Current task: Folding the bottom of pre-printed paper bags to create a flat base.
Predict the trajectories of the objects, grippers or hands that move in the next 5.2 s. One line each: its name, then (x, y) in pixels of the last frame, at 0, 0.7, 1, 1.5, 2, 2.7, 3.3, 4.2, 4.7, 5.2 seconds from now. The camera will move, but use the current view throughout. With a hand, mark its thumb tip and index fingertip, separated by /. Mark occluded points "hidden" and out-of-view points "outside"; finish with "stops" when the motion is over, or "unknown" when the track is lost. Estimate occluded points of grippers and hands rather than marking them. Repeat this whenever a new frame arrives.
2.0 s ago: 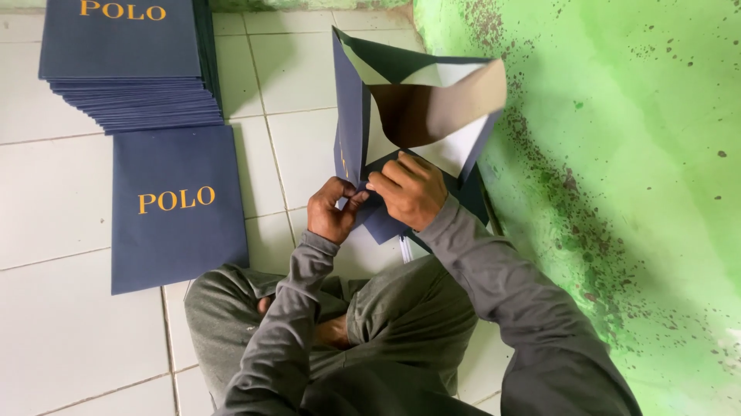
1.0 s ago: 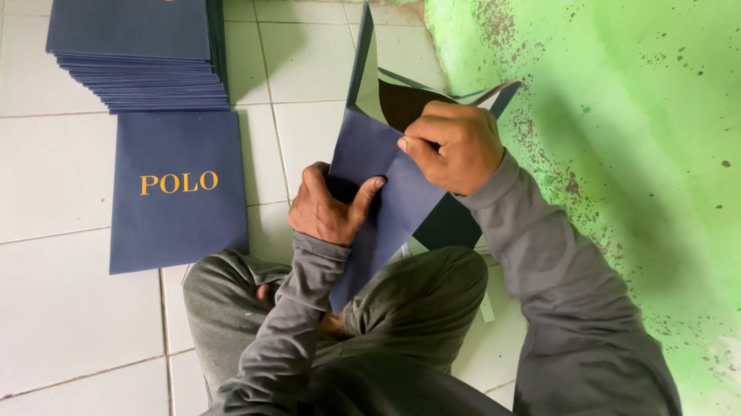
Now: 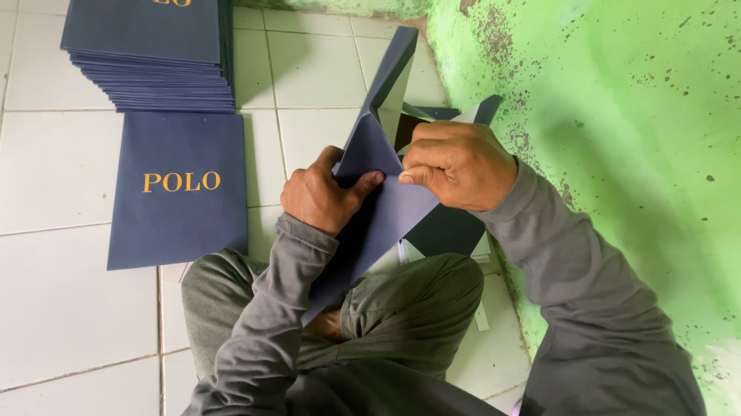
navy POLO paper bag: (388, 179) (399, 204) (405, 189) (408, 204) (405, 200) (413, 241) (414, 236) (374, 184) (359, 151) (370, 146)
left hand: (378, 177)/(340, 163) (394, 231)/(395, 159) (403, 229)/(373, 153) (402, 228)/(404, 200) (402, 224)/(417, 207) (423, 212)/(425, 210) (418, 172)/(404, 184) (316, 51)/(329, 96) (305, 245)/(295, 186) (349, 225)/(309, 182)
right hand: (401, 168)/(408, 177) (402, 181)/(397, 175) (392, 209)/(387, 181) (422, 199)/(426, 192) (428, 214)/(423, 201) (427, 208)/(432, 212) (444, 198)/(442, 193) (434, 194)/(431, 180) (423, 198)/(441, 163) (372, 208)/(379, 184)

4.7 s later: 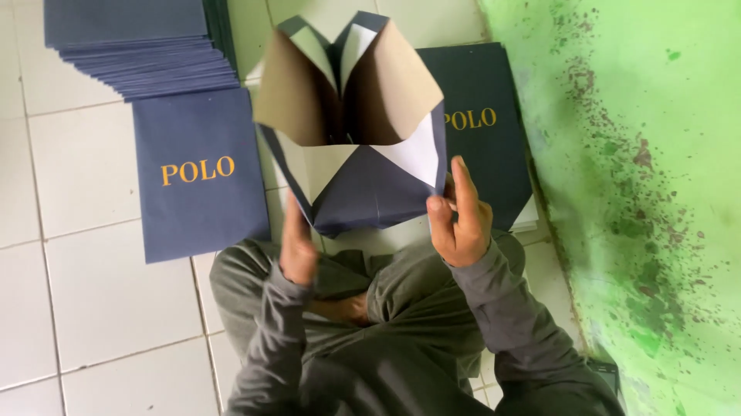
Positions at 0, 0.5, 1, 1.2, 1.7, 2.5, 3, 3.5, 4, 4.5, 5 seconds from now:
navy POLO paper bag: (357, 144) (368, 139) (361, 139) (367, 136) (376, 133) (380, 131) (360, 175) (363, 183) (354, 178) (372, 189) (379, 203)
left hand: (304, 255)/(293, 183) (354, 226)/(303, 183) (342, 196)/(331, 175) (342, 186)/(335, 172) (346, 185)/(313, 154) (340, 173)/(320, 156) (366, 179)/(313, 166) (368, 175)/(329, 172) (351, 174)/(324, 191) (352, 203)/(349, 166) (350, 214)/(343, 174)
right hand: (435, 198)/(456, 157) (372, 217)/(379, 188) (373, 201)/(365, 193) (375, 194)/(368, 190) (368, 187)/(371, 179) (369, 184)/(375, 177) (372, 137)/(380, 152) (364, 177)/(372, 185) (392, 177)/(375, 164) (438, 169)/(464, 127) (437, 192)/(442, 156)

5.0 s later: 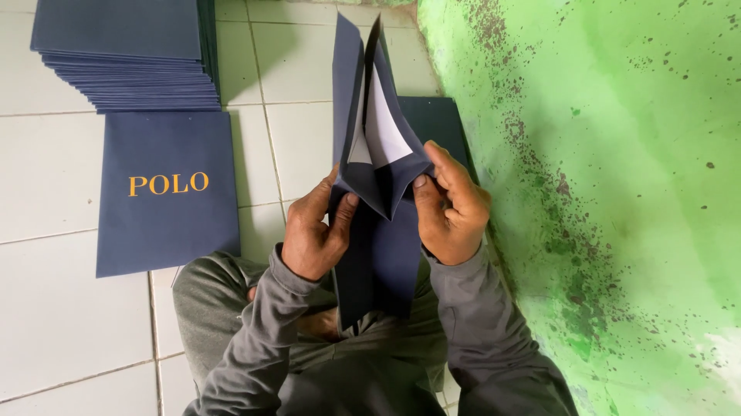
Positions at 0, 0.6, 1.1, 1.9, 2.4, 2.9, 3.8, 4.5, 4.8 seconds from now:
navy POLO paper bag: (377, 185) (370, 185) (368, 183) (373, 176) (409, 189) (404, 232) (410, 222) (372, 157) (354, 151)
left hand: (349, 198)/(346, 161) (361, 206)/(364, 164) (367, 210)/(366, 173) (389, 215)/(385, 172) (389, 227)/(395, 192) (400, 226)/(394, 216) (408, 198)/(407, 193) (268, 118)/(272, 127) (245, 119)/(248, 124)
right hand: (426, 176)/(433, 142) (411, 190)/(413, 158) (403, 200)/(402, 172) (405, 215)/(403, 187) (406, 200)/(414, 175) (421, 215)/(428, 207) (449, 189)/(456, 189) (479, 140)/(480, 136) (456, 125)/(454, 120)

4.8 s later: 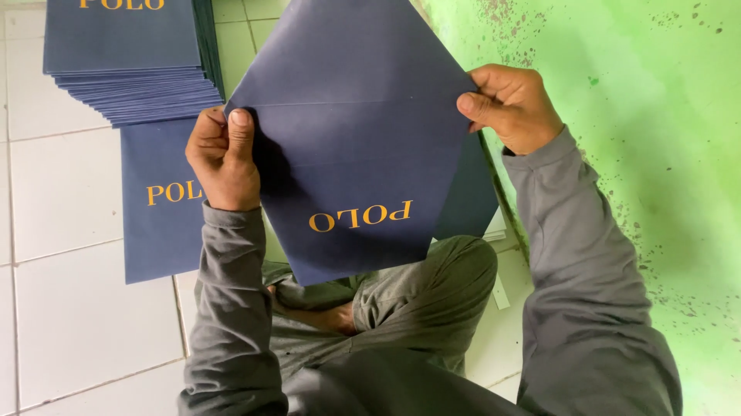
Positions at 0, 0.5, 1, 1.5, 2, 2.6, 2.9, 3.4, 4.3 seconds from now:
navy POLO paper bag: (353, 139) (336, 102) (328, 142) (330, 119) (329, 164) (326, 163) (331, 167) (336, 184) (340, 188)
left hand: (242, 114)/(245, 119) (321, 172)/(334, 136) (233, 131)/(168, 55) (263, 132)/(259, 133) (321, 235)/(323, 213) (334, 240)/(311, 211) (333, 235)/(296, 206) (295, 261)/(300, 221) (300, 236)/(297, 218)
right hand: (459, 104)/(458, 99) (324, 192)/(321, 134) (417, 114)/(417, 120) (422, 112)/(415, 94) (361, 223)/(355, 209) (348, 198)/(365, 178) (366, 209)/(384, 187) (401, 252)/(383, 220) (386, 225)/(387, 221)

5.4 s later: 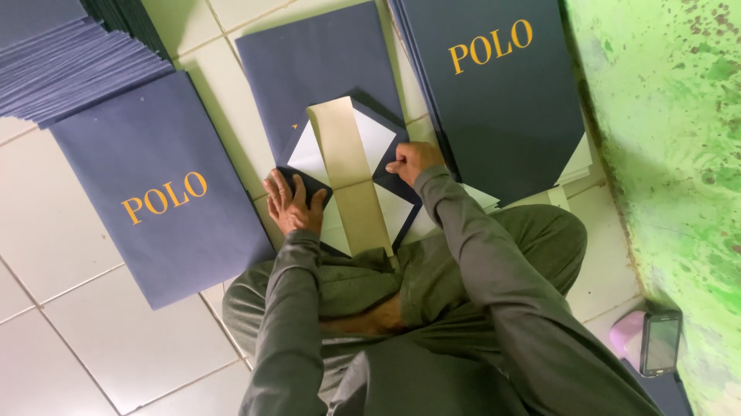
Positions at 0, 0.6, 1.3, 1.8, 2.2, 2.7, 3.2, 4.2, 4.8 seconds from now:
navy POLO paper bag: (333, 133) (332, 128) (321, 116) (318, 120) (321, 122) (329, 137) (328, 136) (326, 145) (334, 139)
left hand: (325, 191)/(298, 175) (329, 181)/(284, 166) (323, 175)/(294, 152) (326, 176)/(302, 139) (319, 166)/(306, 136) (314, 177)/(298, 141) (304, 175)/(303, 163) (334, 200)/(312, 170) (334, 202)/(318, 164)
right hand: (390, 170)/(404, 164) (360, 177)/(375, 165) (360, 159)/(369, 124) (352, 150)/(360, 109) (366, 138)/(353, 109) (384, 148)/(367, 120) (368, 147)/(367, 138) (369, 193)/(367, 160) (333, 199)/(322, 167)

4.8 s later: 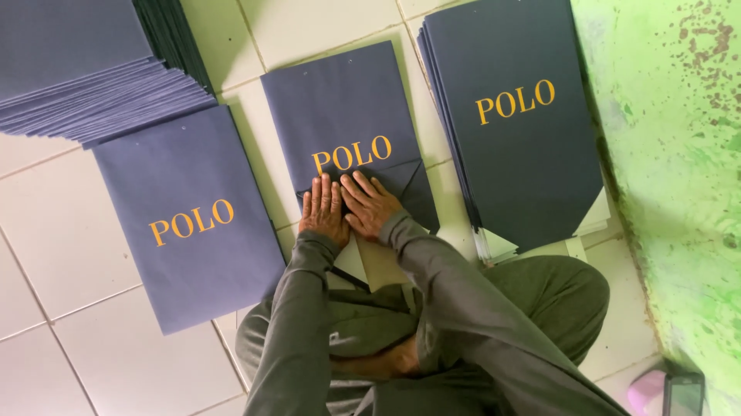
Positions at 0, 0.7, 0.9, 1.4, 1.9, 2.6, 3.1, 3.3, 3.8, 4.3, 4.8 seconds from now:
left hand: (348, 221)/(334, 184) (346, 205)/(331, 175) (358, 222)/(341, 189) (339, 207)/(314, 180) (350, 217)/(319, 181) (347, 209)/(315, 184) (345, 212)/(343, 213) (343, 238)/(347, 238) (340, 257)/(343, 246) (335, 254)/(341, 226) (352, 252)/(341, 238)
right hand: (348, 219)/(339, 187) (386, 235)/(379, 194) (380, 233)/(377, 191) (380, 230)/(376, 191) (354, 200)/(361, 164) (421, 210)/(441, 191) (430, 216)/(434, 207) (435, 218)/(431, 210) (437, 229)/(422, 214) (425, 231)/(418, 225) (419, 221)/(423, 218)

